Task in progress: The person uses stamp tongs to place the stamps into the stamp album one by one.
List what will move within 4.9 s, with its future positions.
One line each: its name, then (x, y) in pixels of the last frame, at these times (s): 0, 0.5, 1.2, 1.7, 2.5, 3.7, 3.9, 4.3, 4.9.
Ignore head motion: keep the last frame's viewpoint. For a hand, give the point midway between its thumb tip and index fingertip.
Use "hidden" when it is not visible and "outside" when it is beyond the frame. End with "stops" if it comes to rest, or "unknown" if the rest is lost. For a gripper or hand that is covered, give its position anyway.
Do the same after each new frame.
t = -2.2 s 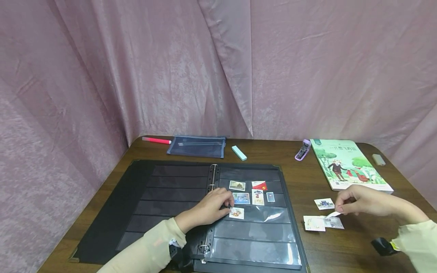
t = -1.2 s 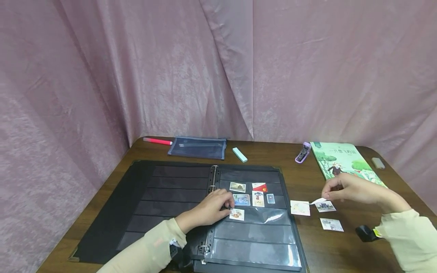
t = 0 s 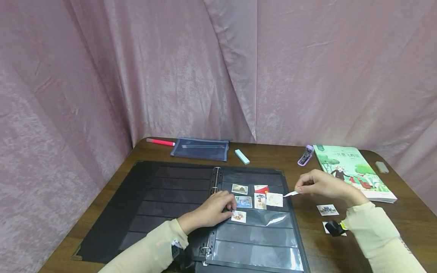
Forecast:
white stamp tongs: (294, 193) (287, 192) (283, 197) (281, 203) (280, 208) (310, 200) (318, 200) (336, 203) (349, 206)
pale cream stamp: (274, 199) (268, 199) (265, 205) (263, 213) (262, 218) stops
left hand: (232, 211) (232, 211) (232, 211) (232, 211) (232, 211) (232, 211) (232, 212) (234, 212) (232, 223)
right hand: (295, 191) (286, 190) (282, 195) (280, 201) (279, 206) (311, 198) (319, 198) (337, 201) (350, 202)

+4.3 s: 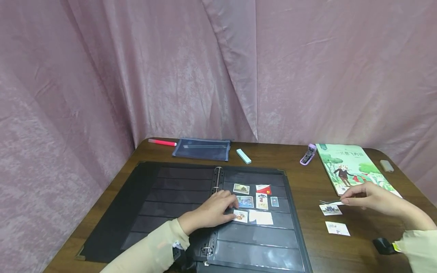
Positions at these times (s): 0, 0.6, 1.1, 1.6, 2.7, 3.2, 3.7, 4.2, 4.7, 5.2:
white stamp tongs: (339, 203) (352, 205) (359, 207) (356, 206) (350, 208) (352, 203) (349, 194) (328, 189) (307, 192) (289, 201)
stamp with dark building picture: (330, 209) (330, 209) (330, 209) (330, 209) (327, 211) (327, 205) (322, 196) (303, 193) (283, 199) (268, 209)
left hand: (235, 212) (233, 224) (231, 233) (232, 233) (232, 232) (232, 231) (231, 232) (232, 227) (233, 223) (233, 223)
right hand: (340, 201) (353, 202) (359, 205) (356, 204) (350, 206) (353, 201) (349, 193) (329, 188) (307, 190) (289, 198)

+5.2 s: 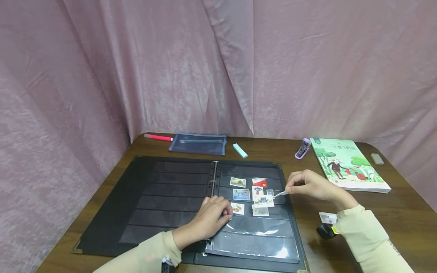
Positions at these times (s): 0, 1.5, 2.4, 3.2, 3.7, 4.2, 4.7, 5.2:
white stamp tongs: (284, 193) (264, 215) (273, 210) (300, 202) (324, 206) (348, 211) (360, 216) (358, 218)
stamp with dark building picture: (264, 201) (244, 224) stops
right hand: (284, 191) (263, 212) (272, 207) (301, 200) (326, 202) (350, 207) (362, 212) (360, 215)

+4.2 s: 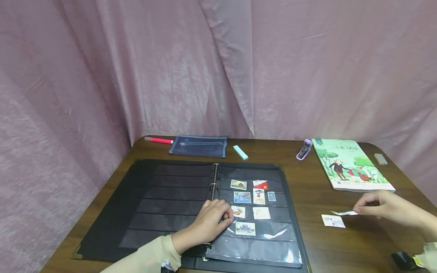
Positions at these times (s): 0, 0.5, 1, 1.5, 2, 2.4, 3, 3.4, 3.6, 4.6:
white stamp tongs: (352, 213) (364, 218) (362, 220) (357, 221) (350, 225) (344, 225) (344, 215) (335, 205) (329, 202) (297, 200)
white stamp with small pink figure: (333, 221) (333, 221) (333, 221) (329, 223) (322, 227) (317, 229) (316, 220) (307, 211) (301, 209) (273, 209)
right hand: (353, 210) (365, 214) (364, 217) (360, 218) (352, 221) (346, 222) (347, 212) (337, 202) (331, 199) (297, 196)

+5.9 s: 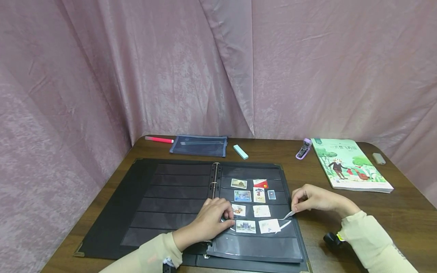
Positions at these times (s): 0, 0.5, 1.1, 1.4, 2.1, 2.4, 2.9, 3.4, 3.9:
white stamp tongs: (291, 214) (292, 212) (297, 197) (302, 194) (334, 198) (346, 205) (356, 208) stops
right hand: (291, 209) (292, 208) (298, 196) (303, 193) (331, 197) (342, 202) (351, 204) stops

